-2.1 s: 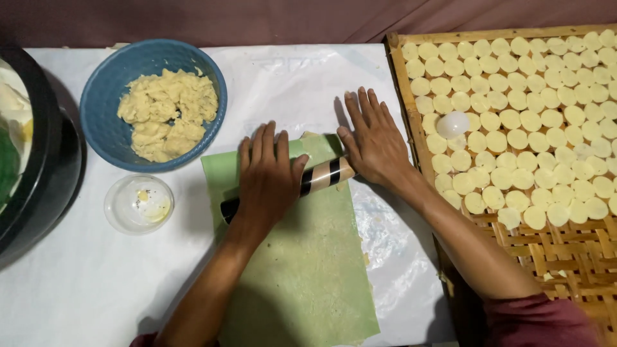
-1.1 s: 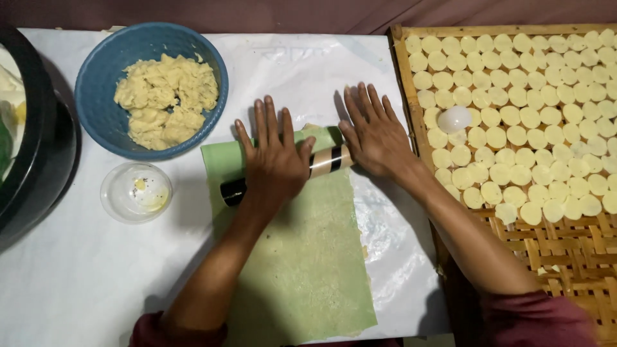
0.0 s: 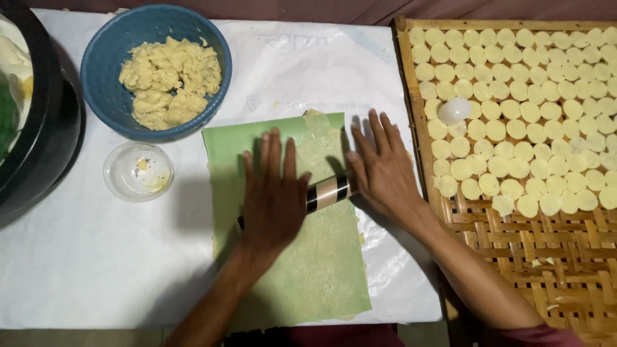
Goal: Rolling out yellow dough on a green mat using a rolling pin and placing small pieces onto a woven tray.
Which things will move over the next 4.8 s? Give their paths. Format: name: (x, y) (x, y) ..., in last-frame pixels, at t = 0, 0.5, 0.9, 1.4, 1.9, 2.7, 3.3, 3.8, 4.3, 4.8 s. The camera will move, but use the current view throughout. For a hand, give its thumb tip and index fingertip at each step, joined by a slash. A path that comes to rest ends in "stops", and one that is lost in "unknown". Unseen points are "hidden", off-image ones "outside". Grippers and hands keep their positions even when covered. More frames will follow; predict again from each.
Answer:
black-striped rolling pin: (320, 195) (339, 206) (336, 196) (349, 226) (324, 201) (289, 134) (300, 160) (304, 188) (299, 177) (297, 149)
left hand: (310, 174)/(289, 141) (327, 212)/(298, 182) (319, 192)/(284, 159) (366, 276)/(350, 236) (293, 218)/(304, 192) (302, 108)/(269, 77) (304, 172)/(293, 139) (283, 200)/(297, 178) (282, 188)/(295, 166) (294, 165)/(296, 137)
right hand: (350, 155)/(355, 122) (354, 182)/(356, 144) (342, 165)/(341, 130) (385, 223)/(386, 189) (372, 187)/(372, 153) (323, 85)/(334, 61) (309, 127)/(310, 121) (340, 129)/(339, 119) (347, 143)/(338, 139) (356, 129)/(353, 117)

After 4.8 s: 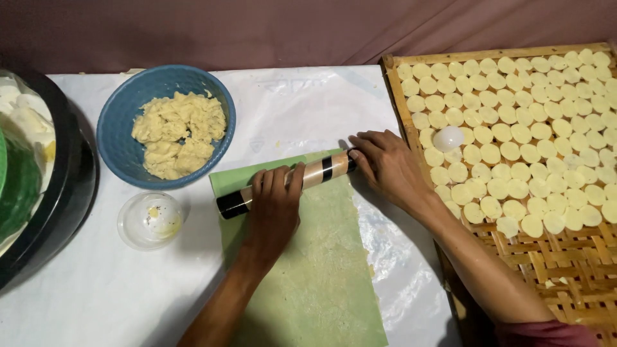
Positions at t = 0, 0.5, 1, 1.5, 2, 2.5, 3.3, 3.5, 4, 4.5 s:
black-striped rolling pin: (301, 177) (299, 161) (295, 160) (296, 146) (295, 145) (303, 146) (305, 145) (297, 132) (276, 117) (271, 140)
small piece of yellow dough: hidden hidden hidden hidden hidden hidden hidden hidden (320, 153) (294, 193)
left hand: (299, 192)/(300, 165) (309, 151)/(286, 128) (312, 146)/(285, 121) (284, 165)/(282, 145) (295, 160)/(286, 136) (300, 165)/(289, 138) (281, 166)/(269, 151) (274, 171)/(263, 159) (262, 159)/(245, 137) (249, 189)/(235, 162)
right hand: (355, 155)/(352, 143) (338, 125)/(341, 109) (337, 125)/(345, 101) (273, 121)/(268, 89) (176, 144)/(174, 133) (147, 134)/(148, 132) (156, 119)/(161, 121) (156, 112)/(146, 97) (341, 148)/(336, 131) (305, 183)/(306, 174)

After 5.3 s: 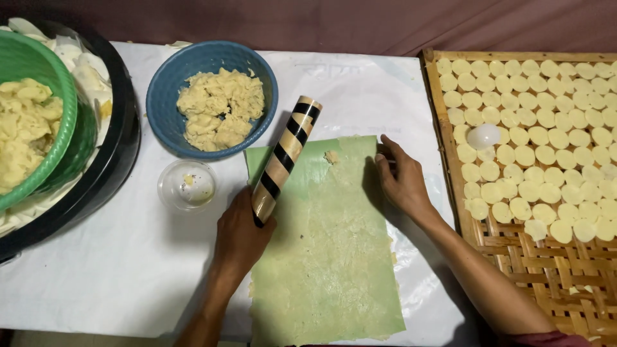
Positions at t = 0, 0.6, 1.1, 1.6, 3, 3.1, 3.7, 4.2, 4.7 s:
black-striped rolling pin: (283, 160) (324, 147) (328, 161) (329, 157) (326, 119) (325, 117) (326, 113) stops
green mat: (322, 236) (345, 244) stops
small piece of yellow dough: (332, 157) (332, 157) (332, 157) (332, 157) (332, 157) (332, 157) (352, 138) (360, 120) (370, 156)
left hand: (271, 220)/(257, 199) (308, 197)/(282, 181) (326, 175)/(331, 151) (342, 156)/(329, 129) (330, 124)/(319, 110) (328, 118)/(317, 108) (332, 120)/(318, 110) (332, 119)/(318, 109) (331, 127)/(320, 109)
right hand: (380, 157)/(383, 139) (388, 169)/(387, 153) (380, 143)/(382, 125) (369, 133)/(371, 116) (372, 120)/(379, 117) (363, 139)/(362, 130) (359, 140)/(353, 136) (366, 125)/(366, 116) (369, 166)/(372, 161)

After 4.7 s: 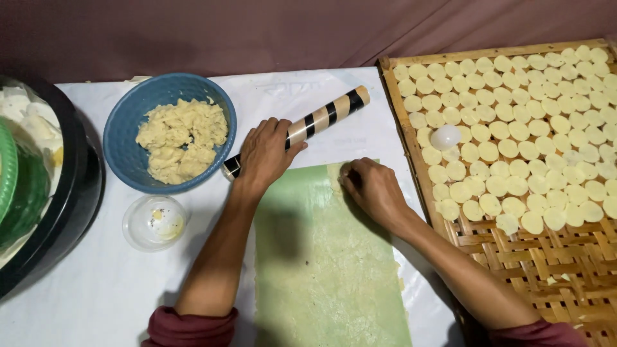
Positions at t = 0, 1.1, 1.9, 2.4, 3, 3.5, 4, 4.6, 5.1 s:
black-striped rolling pin: (298, 132) (303, 183) (299, 166) (296, 155) (301, 206) (302, 198) (302, 183) (291, 174) (291, 166)
left hand: (302, 145)/(290, 128) (316, 181)/(303, 155) (308, 133)/(289, 115) (312, 164)/(298, 139) (322, 200)/(296, 172) (327, 185)/(297, 161) (314, 165)/(284, 143) (308, 149)/(286, 129) (306, 169)/(293, 157)
right hand: (344, 181)/(347, 175) (342, 158)/(344, 134) (335, 119)/(343, 98) (346, 109)/(348, 83) (339, 173)/(336, 144) (340, 169)/(336, 138) (328, 156)/(329, 125) (313, 124)/(321, 98) (341, 79)/(339, 86)

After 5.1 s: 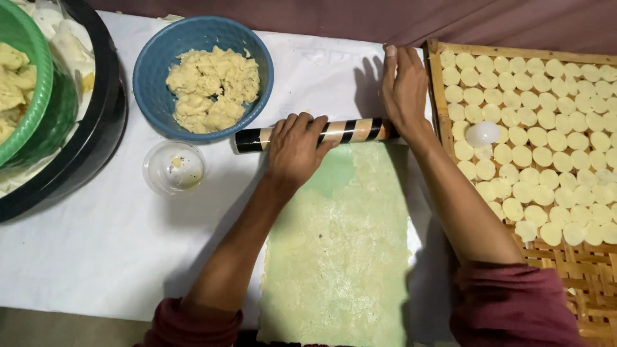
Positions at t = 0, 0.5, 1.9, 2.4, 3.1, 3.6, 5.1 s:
black-striped rolling pin: (321, 134) (318, 117) (223, 255) (254, 281) (265, 242) (289, 199) (311, 185)
green mat: (339, 239) (339, 239) (339, 239) (343, 237) (356, 223) stops
left hand: (336, 139)/(324, 125) (326, 126)/(317, 105) (244, 295)/(217, 279) (270, 323)/(256, 308) (268, 290)/(250, 282) (275, 250)/(258, 238) (334, 182)/(318, 149)
right hand: (393, 50)/(384, 59) (365, 130)/(371, 127) (365, 137)/(356, 132) (399, 132)/(393, 117) (361, 187)/(356, 173) (359, 192)/(359, 183) (350, 190)/(358, 150)

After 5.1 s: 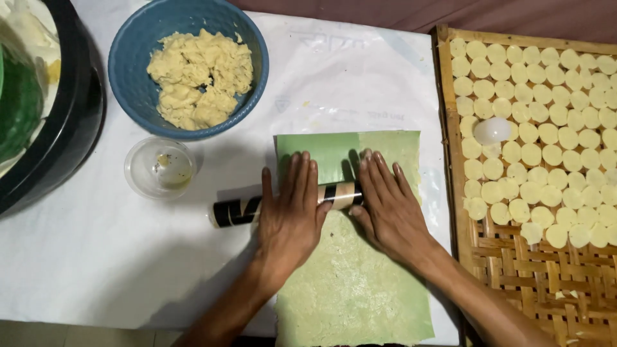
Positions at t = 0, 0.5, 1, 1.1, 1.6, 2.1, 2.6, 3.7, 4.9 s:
black-striped rolling pin: (307, 201) (309, 191) (317, 179) (318, 180) (313, 177) (317, 186) (314, 190) (306, 197) (307, 196)
blue bowl of dough: (188, 67) (188, 67) (188, 67) (188, 67) (188, 67) (196, 55) (203, 51) (218, 79) (208, 86)
left hand: (331, 200)/(315, 163) (334, 176)/(315, 153) (317, 162)/(310, 143) (318, 164)/(309, 140) (322, 169)/(310, 128) (332, 170)/(315, 146) (332, 170)/(313, 128) (328, 177)/(313, 148) (301, 150)/(257, 116)
right hand: (349, 207)/(359, 163) (249, 123)/(247, 101) (210, 99)/(229, 87) (209, 96)/(230, 83) (196, 103)/(220, 70) (209, 61)/(254, 24) (246, 23)/(252, 13) (203, 108)/(188, 56) (242, 93)/(243, 53)

